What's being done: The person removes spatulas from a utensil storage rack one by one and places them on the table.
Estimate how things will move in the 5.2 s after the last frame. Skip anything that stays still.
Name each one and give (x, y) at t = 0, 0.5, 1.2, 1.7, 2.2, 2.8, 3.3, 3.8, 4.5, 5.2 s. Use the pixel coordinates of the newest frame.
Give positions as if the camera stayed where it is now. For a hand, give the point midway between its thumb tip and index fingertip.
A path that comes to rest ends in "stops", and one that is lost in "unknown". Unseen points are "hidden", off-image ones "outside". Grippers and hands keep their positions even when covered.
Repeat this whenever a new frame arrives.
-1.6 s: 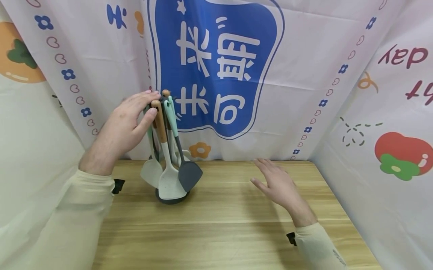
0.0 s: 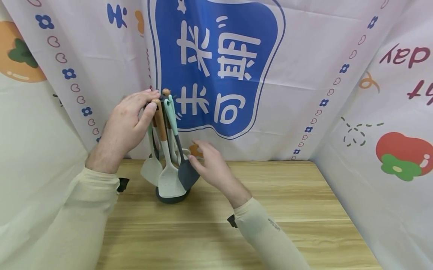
dark gray spatula with mint handle: (181, 153) (181, 153) (181, 152) (184, 152) (192, 152) (209, 152) (224, 155) (237, 158) (257, 161) (278, 166)
right hand: (185, 148) (174, 146) (174, 147) (177, 149) (185, 147) (201, 148) (216, 150) (230, 153) (251, 155) (271, 161)

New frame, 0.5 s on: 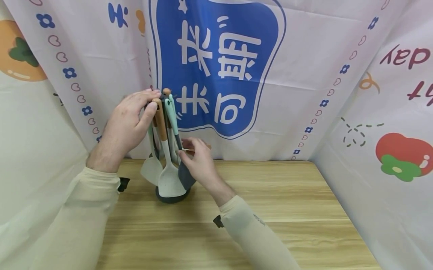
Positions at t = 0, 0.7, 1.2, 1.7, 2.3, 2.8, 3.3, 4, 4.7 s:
dark gray spatula with mint handle: (181, 152) (182, 152) (185, 152) (193, 152) (209, 152) (224, 155) (237, 158) (257, 161) (278, 166)
right hand: (175, 146) (174, 147) (178, 149) (185, 147) (202, 148) (217, 149) (230, 153) (251, 155) (271, 161)

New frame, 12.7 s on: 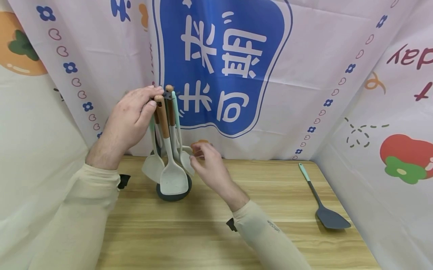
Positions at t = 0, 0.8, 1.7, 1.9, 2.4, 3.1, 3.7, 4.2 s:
white spatula with wooden handle: (169, 151) (169, 151) (167, 154) (167, 154) (169, 155) (184, 151) (203, 150) (220, 150)
right hand: (186, 152) (168, 149) (161, 151) (161, 151) (163, 153) (178, 150) (196, 149) (214, 148)

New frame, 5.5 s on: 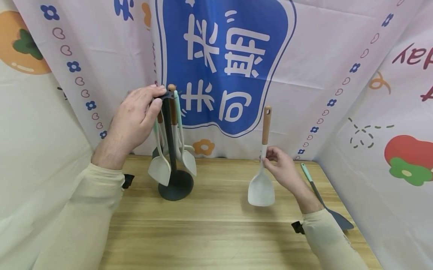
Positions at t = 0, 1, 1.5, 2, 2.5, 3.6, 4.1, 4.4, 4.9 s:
white spatula with wooden handle: (262, 158) (285, 172) (295, 182) (298, 191) (300, 194) stops
right hand: (257, 156) (278, 168) (287, 176) (290, 183) (292, 186) (291, 192) (290, 193) (291, 194) (291, 186)

